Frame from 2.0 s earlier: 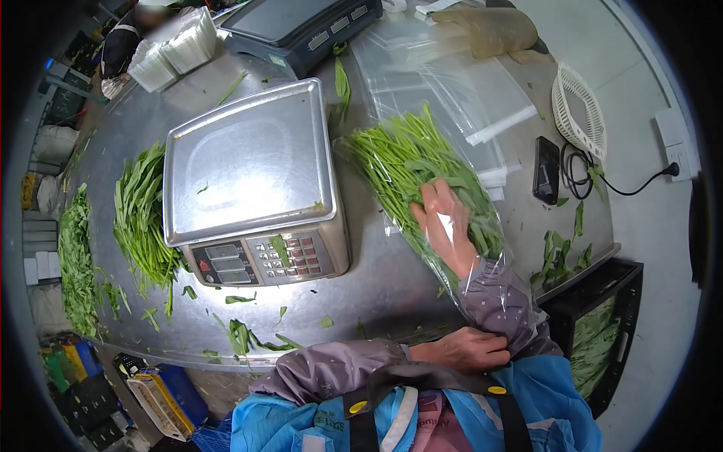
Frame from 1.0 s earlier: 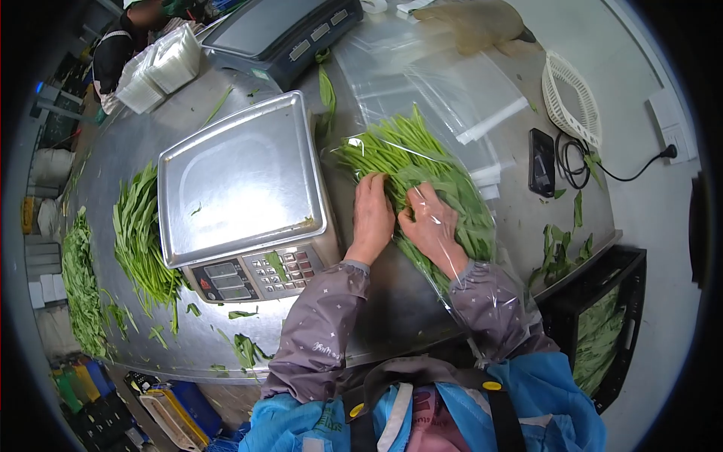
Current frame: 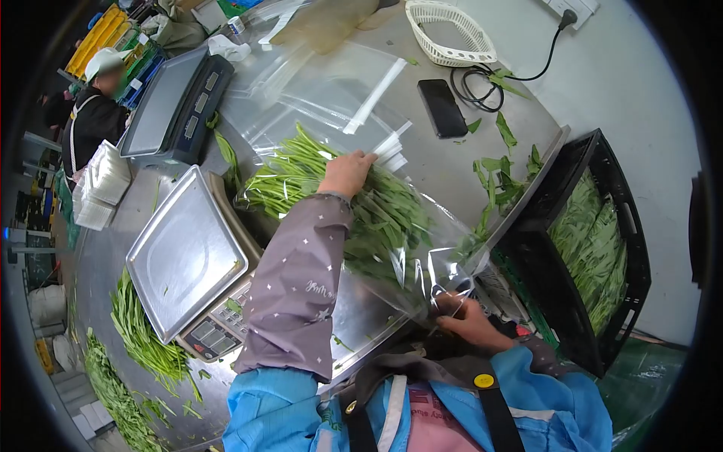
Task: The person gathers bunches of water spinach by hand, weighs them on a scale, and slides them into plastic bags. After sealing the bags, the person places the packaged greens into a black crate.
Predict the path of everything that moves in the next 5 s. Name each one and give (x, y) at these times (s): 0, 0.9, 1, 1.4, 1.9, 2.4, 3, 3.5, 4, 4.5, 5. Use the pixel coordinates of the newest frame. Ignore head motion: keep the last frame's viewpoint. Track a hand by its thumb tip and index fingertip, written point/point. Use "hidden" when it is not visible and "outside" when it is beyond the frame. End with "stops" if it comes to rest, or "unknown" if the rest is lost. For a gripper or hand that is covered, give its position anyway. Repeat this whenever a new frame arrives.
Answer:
clear plastic bag of water spinach: (348, 209) (330, 196) (325, 198) (327, 202) (325, 210) (333, 199) (335, 200) (344, 221) (355, 243) (348, 243) (358, 246)
left hand: (356, 171)/(369, 155) (311, 292)/(333, 284) (328, 309)/(340, 302) (338, 328)/(347, 329) (328, 330)/(339, 333) (340, 342)/(338, 325) (325, 296)/(335, 286) (319, 292)/(328, 298) (302, 259)/(316, 260) (318, 288)/(312, 279) (364, 307)/(358, 283)
right hand: (438, 326)/(435, 303) (448, 286)/(450, 278) (425, 269)/(423, 252) (381, 242)/(372, 221) (338, 342)/(340, 334) (523, 335)/(527, 335) (422, 240)/(421, 236) (403, 217)/(414, 223) (405, 212)/(402, 214) (400, 230)/(409, 211) (401, 279)/(399, 246)

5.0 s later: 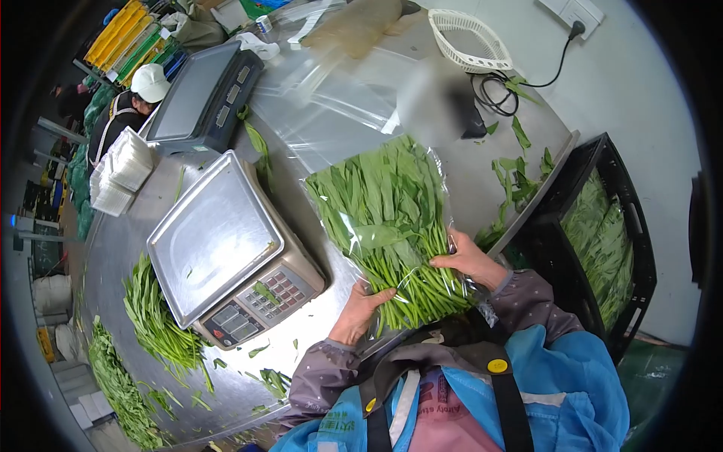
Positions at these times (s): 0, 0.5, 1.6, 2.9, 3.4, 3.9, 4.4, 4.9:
clear plastic bag of water spinach: (390, 232) (421, 216) (657, 212) hidden hidden hidden hidden hidden
tan plastic sheet: (352, 27) (352, 27) (352, 27) (343, 25) (351, 10) (335, 194) (341, 197) (341, 197)
left hand: (394, 290)/(387, 268) (414, 300)/(413, 270) (446, 277)/(445, 257) (383, 270)/(378, 259) (387, 276)/(383, 263) (261, 359)/(257, 346) (171, 374)/(172, 369) (162, 351)/(171, 343)
right hand: (430, 263)/(427, 234) (460, 270)/(459, 234) (672, 240)/(679, 220) (351, 52)/(351, 53) (408, 10)/outside (353, 294)/(357, 286) (192, 384)/(191, 378) (174, 351)/(170, 333)

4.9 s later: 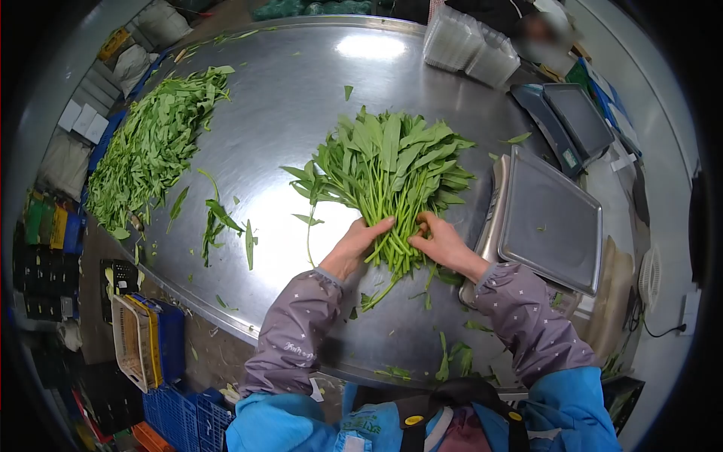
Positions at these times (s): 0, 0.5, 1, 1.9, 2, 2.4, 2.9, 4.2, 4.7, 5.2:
large bunch of water spinach: (378, 181) (368, 182) (355, 186) (317, 204) (310, 209) (250, 221) (363, 282) (448, 269) (598, 184) (562, 206)
left hand: (390, 218)/(390, 219) (363, 233)/(369, 229) (369, 232)/(373, 228) (319, 253)/(338, 240) (311, 257)/(332, 240) (260, 289)/(290, 243) (371, 358)/(390, 337) (451, 355)/(427, 320) (586, 249)/(573, 230) (452, 241)/(449, 228)
right hand: (412, 239)/(418, 216) (416, 236)/(414, 218) (384, 235)/(385, 218) (387, 266)/(394, 268) (402, 260)/(410, 262) (445, 254)/(440, 261) (414, 326)/(416, 314) (448, 342)/(447, 314) (594, 246)/(589, 241) (607, 265)/(599, 264)

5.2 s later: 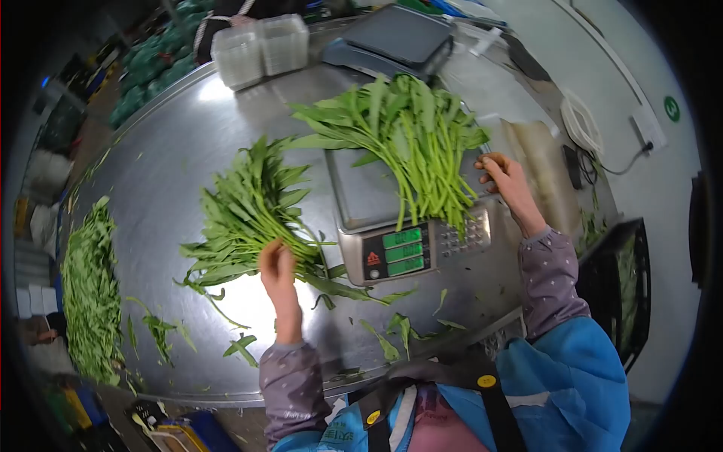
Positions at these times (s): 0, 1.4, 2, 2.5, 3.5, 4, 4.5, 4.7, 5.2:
small bunch of water spinach: hidden (187, 299) (223, 287) (239, 305) (248, 312) (247, 318) (254, 321) (262, 310) (210, 332)
loose water spinach leaves: hidden hidden hidden hidden hidden hidden (268, 327) (274, 319) (347, 345)
left hand: (289, 251)/(283, 241) (211, 325)/(215, 309) (268, 334)/(275, 323) (310, 349)/(289, 326) (287, 333)/(300, 328) (286, 352)/(296, 353) (297, 349)/(315, 349) (301, 348)/(321, 348) (209, 334)/(221, 338)
right hand: (487, 159)/(482, 161) (298, 259)/(287, 255) (262, 322)/(262, 317) (289, 351)/(275, 338) (326, 368)/(318, 364) (300, 339)/(300, 335) (292, 339)/(298, 340) (294, 338)/(299, 340) (361, 391)/(347, 380)

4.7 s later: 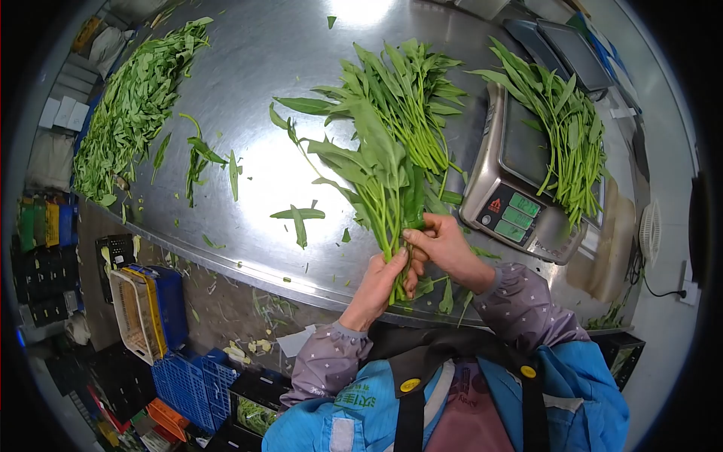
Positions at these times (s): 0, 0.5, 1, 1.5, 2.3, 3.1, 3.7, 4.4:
small bunch of water spinach: (376, 186) (301, 177) (539, 114) (540, 116) (540, 116) (540, 116) hidden hidden
handful of water spinach stalks: hidden hidden hidden hidden (395, 107) (416, 112) (487, 84) (561, 123)
single water spinach stalk: hidden hidden hidden hidden hidden (382, 90) (336, 69) (390, 131)
loose water spinach leaves: (415, 198) (456, 268) (442, 275) (469, 246) (238, 207) stops
left hand: (403, 248)/(420, 260) (303, 177)/(320, 188) (548, 182)/(534, 153) (481, 280)/(496, 251) (298, 218)/(294, 197) (375, 164)/(354, 154) (366, 149)/(378, 148) (415, 216)/(421, 204)
right hand: (406, 233)/(406, 239) (458, 324)/(453, 305) (463, 313)/(467, 308) (477, 285)/(490, 264) (420, 156)/(430, 155) (469, 168)/(470, 174) (550, 171)/(555, 163) (553, 224)/(555, 217)

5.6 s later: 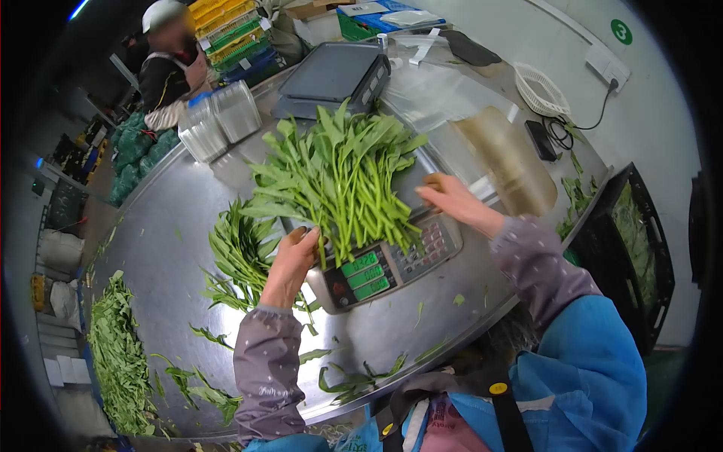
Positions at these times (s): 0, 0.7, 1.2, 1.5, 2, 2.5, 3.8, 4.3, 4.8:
tan plastic sheet: (505, 160) (505, 160) (505, 160) (505, 160) (505, 160) (505, 160) (497, 205) (518, 212) (512, 215)
large bunch of water spinach: (341, 181) (428, 177) (444, 200) (497, 91) (494, 159) (496, 149) (491, 158) (514, 155) (519, 155)
left hand: (314, 226)/(313, 226) (485, 222)/(458, 209) (495, 240)/(467, 231) (539, 154)/(517, 134) (520, 187)/(502, 183) (529, 213)/(530, 201) (465, 188)/(455, 180) (480, 192)/(474, 188) (478, 192)/(472, 182)
right hand: (420, 190)/(423, 184) (485, 210)/(472, 188) (496, 229)/(487, 206) (544, 141)/(535, 123) (523, 177)/(520, 173) (518, 179)/(520, 176) (530, 159)/(528, 155) (568, 185)/(569, 182) (573, 194)/(573, 190)

